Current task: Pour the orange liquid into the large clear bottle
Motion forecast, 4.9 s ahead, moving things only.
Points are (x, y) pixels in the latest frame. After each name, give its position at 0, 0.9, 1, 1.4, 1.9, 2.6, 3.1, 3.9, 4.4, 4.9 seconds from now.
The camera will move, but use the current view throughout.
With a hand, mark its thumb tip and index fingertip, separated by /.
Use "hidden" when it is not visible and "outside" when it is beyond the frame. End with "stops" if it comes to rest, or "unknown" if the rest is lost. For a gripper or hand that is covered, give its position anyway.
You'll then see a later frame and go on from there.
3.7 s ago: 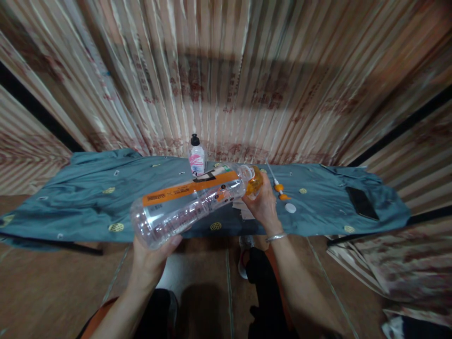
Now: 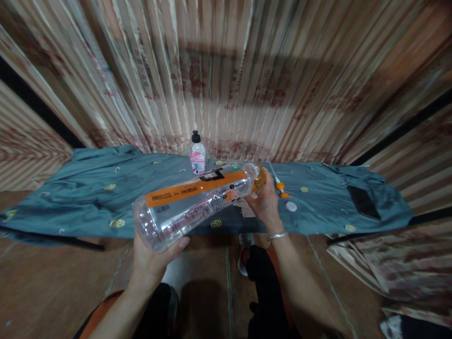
left hand: (190, 233)/(159, 198) (188, 232)/(171, 204) stops

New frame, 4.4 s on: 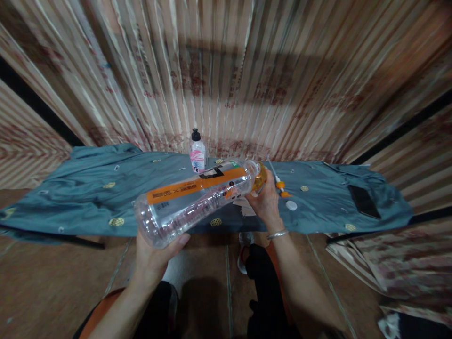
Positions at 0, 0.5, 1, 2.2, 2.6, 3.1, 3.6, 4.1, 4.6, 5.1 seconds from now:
large clear bottle with orange label: (194, 200) (194, 200) (195, 200) (196, 199) (196, 199) (197, 199) (200, 200) (203, 201) stops
left hand: (187, 233)/(172, 202) (189, 232)/(170, 200) (189, 233)/(167, 200) (191, 231)/(162, 193) stops

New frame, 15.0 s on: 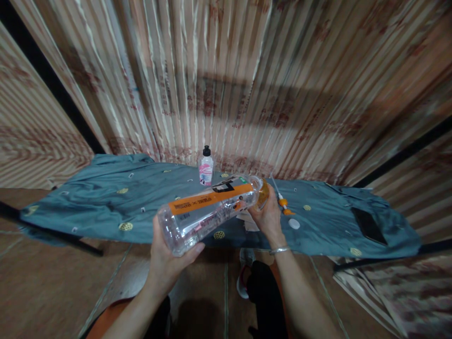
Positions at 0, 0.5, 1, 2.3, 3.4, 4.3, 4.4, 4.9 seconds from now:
left hand: (205, 238)/(172, 206) (205, 237)/(174, 205) (205, 236)/(174, 206) (198, 244)/(165, 204) (198, 245)/(166, 205) (202, 238)/(163, 205) (202, 240)/(164, 205) (199, 242)/(164, 205)

